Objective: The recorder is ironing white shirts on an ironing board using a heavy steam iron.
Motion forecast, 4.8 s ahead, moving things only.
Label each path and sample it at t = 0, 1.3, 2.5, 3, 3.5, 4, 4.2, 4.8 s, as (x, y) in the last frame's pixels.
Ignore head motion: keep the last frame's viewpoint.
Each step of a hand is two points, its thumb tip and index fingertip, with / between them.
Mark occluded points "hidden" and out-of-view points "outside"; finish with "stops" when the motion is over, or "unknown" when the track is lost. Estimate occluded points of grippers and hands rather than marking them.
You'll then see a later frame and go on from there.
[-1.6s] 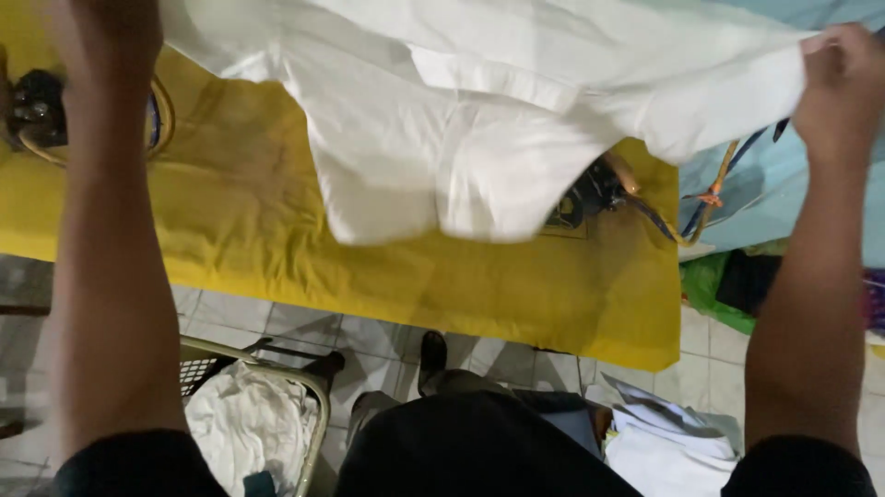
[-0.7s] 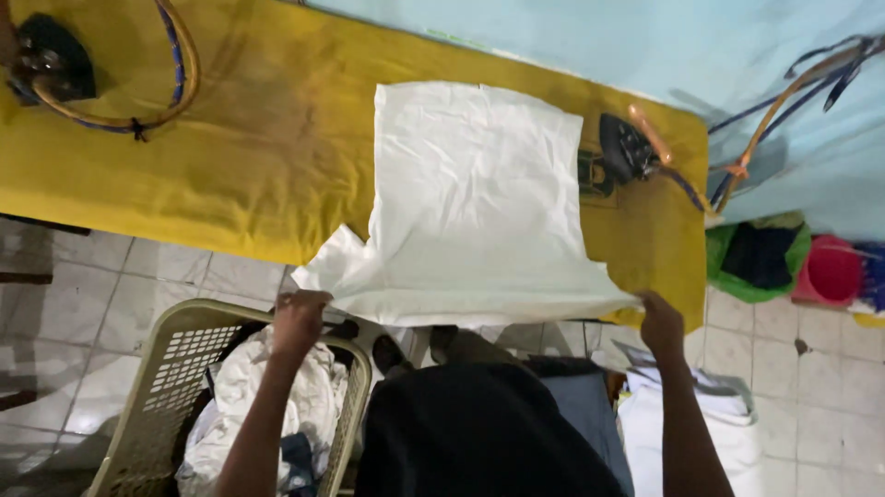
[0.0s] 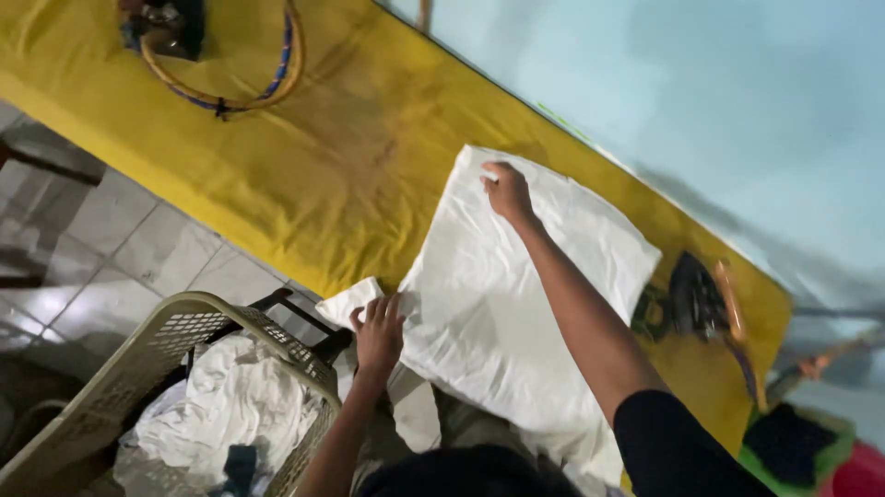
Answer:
white short-sleeved shirt: (512, 304) (547, 272) (558, 279) (549, 294) (533, 308) (532, 300) (521, 312) (535, 295)
black steam iron with wooden handle: (702, 297) (702, 297) (702, 297) (727, 295) (683, 306) (472, 317) (489, 228) (466, 317)
left hand: (402, 320)/(398, 295) (492, 268)/(490, 237) (470, 298)/(471, 269) (435, 308)/(437, 279) (415, 305)/(405, 297) (411, 298)/(401, 294) stops
right hand: (482, 181)/(482, 167) (542, 271)/(538, 251) (632, 362)/(641, 340) (742, 298)/(769, 280) (703, 290)/(725, 299) (470, 337)/(485, 324) (494, 224)/(508, 221) (457, 323)/(475, 324)

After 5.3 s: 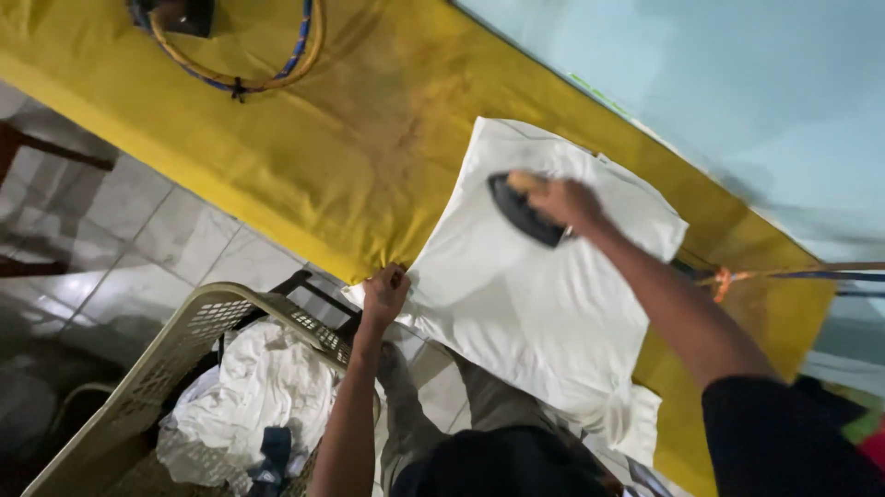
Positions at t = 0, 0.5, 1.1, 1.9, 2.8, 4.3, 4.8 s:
white short-sleeved shirt: (532, 283) (535, 264) (515, 290) (533, 298) (548, 287) (544, 280) (522, 320)
black steam iron with wooden handle: (527, 206) (498, 271) (485, 217) (457, 367) (588, 280) (577, 400) (700, 355)
left hand: (409, 280)/(403, 278) (435, 200)/(430, 185) (449, 134)/(440, 125) (417, 286)/(394, 269) (435, 269)/(425, 264) (433, 268)/(424, 263) (419, 294)/(411, 274)
right hand: (531, 200)/(553, 203) (486, 249)/(472, 253) (480, 212)/(470, 204) (462, 401)/(462, 397) (608, 272)/(624, 270) (597, 431)/(602, 414) (762, 375)/(780, 362)

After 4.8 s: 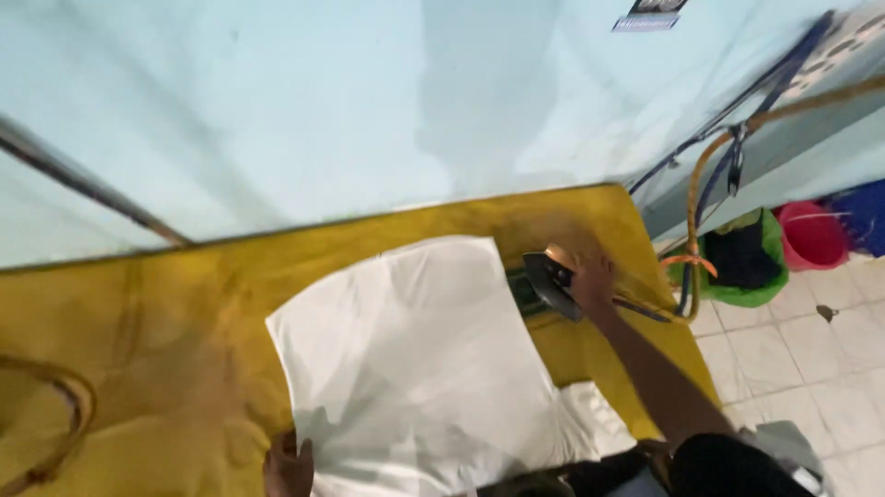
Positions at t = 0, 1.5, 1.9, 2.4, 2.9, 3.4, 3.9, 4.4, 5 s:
white short-sleeved shirt: (415, 380) (412, 330) (427, 357) (414, 375) (417, 374) (419, 367) (413, 380) (403, 378) (403, 378)
black steam iron with wooden handle: (556, 282) (562, 233) (562, 233) (562, 233) (562, 233) (562, 233) (562, 233) (562, 233) (563, 245)
left hand: (309, 442)/(290, 433) outside/(281, 486) (351, 490)/(334, 484) outside/(329, 479) (506, 359)/(506, 335) (544, 299)/(541, 289) (440, 293)/(412, 288) (464, 318)/(454, 291) (536, 366)/(520, 338)
right hand: (575, 270)/(576, 250) (626, 374)/(613, 349) (569, 394)/(576, 377) (560, 403)/(563, 395) (563, 362)/(575, 354) (558, 340)/(550, 323) (485, 319)/(469, 303) (487, 327)/(472, 308) (564, 233)/(575, 231)

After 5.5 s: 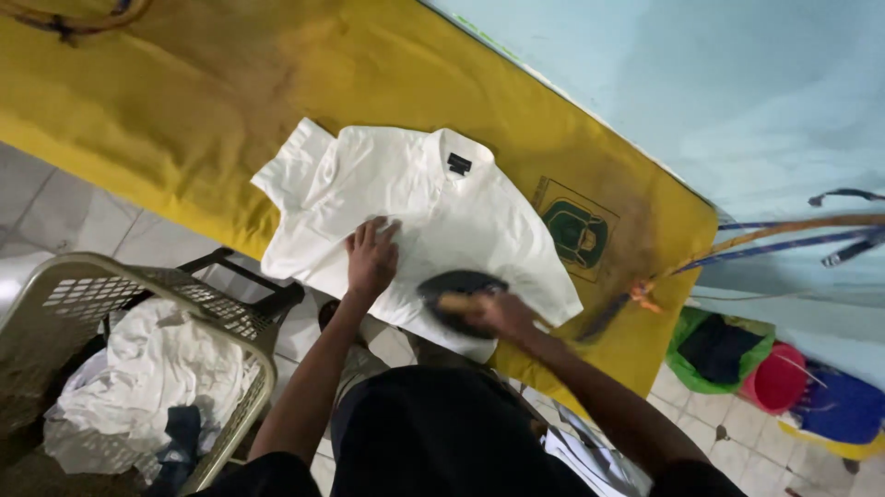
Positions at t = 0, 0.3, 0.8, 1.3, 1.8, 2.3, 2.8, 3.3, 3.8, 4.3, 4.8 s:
white short-sleeved shirt: (415, 237) (415, 237) (415, 237) (415, 237) (415, 237) (431, 240) (507, 297) (502, 291) (502, 291) (500, 300) (503, 290)
black steam iron with wooden handle: (463, 301) (482, 240) (524, 269) (560, 278) (548, 343) (647, 225) (647, 225) (647, 225) (647, 225) (634, 228) (466, 301)
left hand: (395, 249)/(399, 226) (391, 247)/(396, 229) (391, 247)/(395, 227) (396, 253)/(401, 229) (407, 261)/(411, 234) (479, 337)/(498, 332) (563, 412)/(569, 408) (439, 248)/(434, 213) (442, 217)/(435, 189) (396, 222)/(376, 215) (398, 210)/(384, 204)
right hand: (467, 310)/(483, 299) (487, 242)/(507, 249) (533, 269)/(547, 273) (570, 274)/(579, 285) (562, 335)/(567, 356) (560, 242)/(569, 222) (651, 338)/(653, 335) (525, 262)/(525, 238) (535, 228)/(531, 212) (647, 220)/(658, 223) (477, 298)/(478, 293)

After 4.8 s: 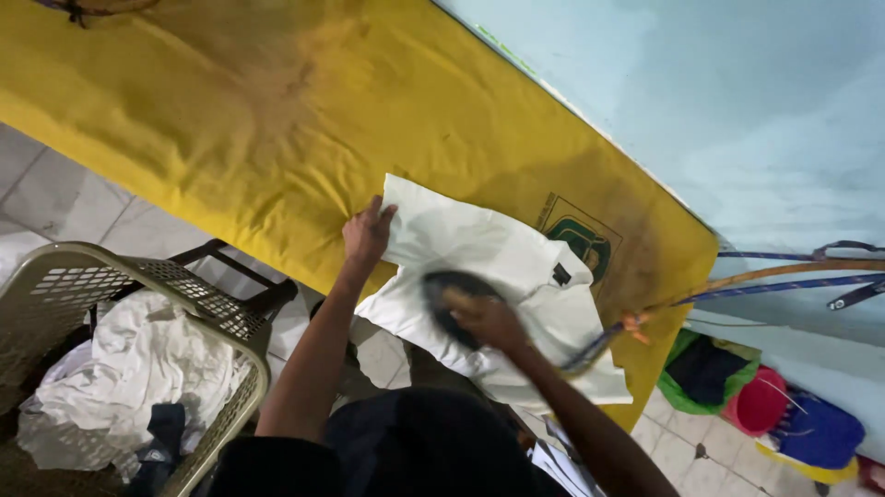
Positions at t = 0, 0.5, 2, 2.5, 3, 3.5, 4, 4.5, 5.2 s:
white short-sleeved shirt: (498, 297) (468, 295) (479, 276) (479, 276) (483, 291) (508, 270) (427, 207) (440, 193) (511, 167)
black steam iron with wooden handle: (462, 306) (473, 221) (289, 269) (413, 121) (685, 324) stops
right hand: (474, 305)/(474, 299) (491, 209)/(519, 207) (368, 236)/(386, 224) (463, 116)/(472, 113) (589, 310)/(601, 295) (682, 250)/(687, 254) (432, 309)/(431, 290) (602, 313)/(611, 299) (686, 314)/(690, 299)

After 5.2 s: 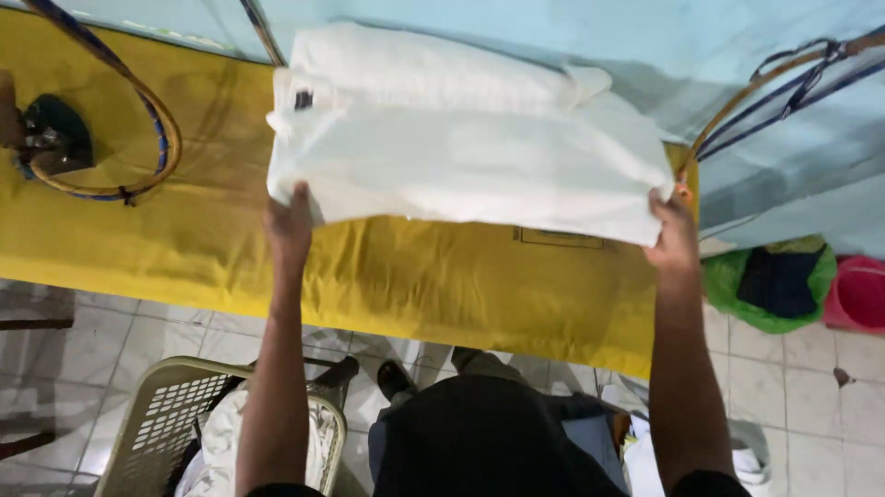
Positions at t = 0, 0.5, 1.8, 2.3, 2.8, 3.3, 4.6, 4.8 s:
white short-sleeved shirt: (463, 145) (446, 208) (446, 217) (426, 221) (398, 222) (400, 228) (428, 230) (437, 231)
black steam iron with wooden handle: (602, 165) (602, 165) (602, 165) (522, 144) (231, 231) (369, 258) (564, 289) (600, 285)
left hand: (304, 182)/(298, 190) (366, 300)/(343, 306) (465, 271)/(456, 245) (299, 235)/(289, 240) (287, 272)/(284, 278) (285, 271)/(282, 275) (304, 273)/(288, 271) (414, 255)/(407, 247)
right hand: (655, 194)/(656, 184) (582, 294)/(590, 286) (620, 170)/(636, 148) (592, 162)/(597, 183) (331, 241)/(349, 241) (462, 264)/(475, 264) (598, 306)/(609, 320) (623, 311)/(635, 320)

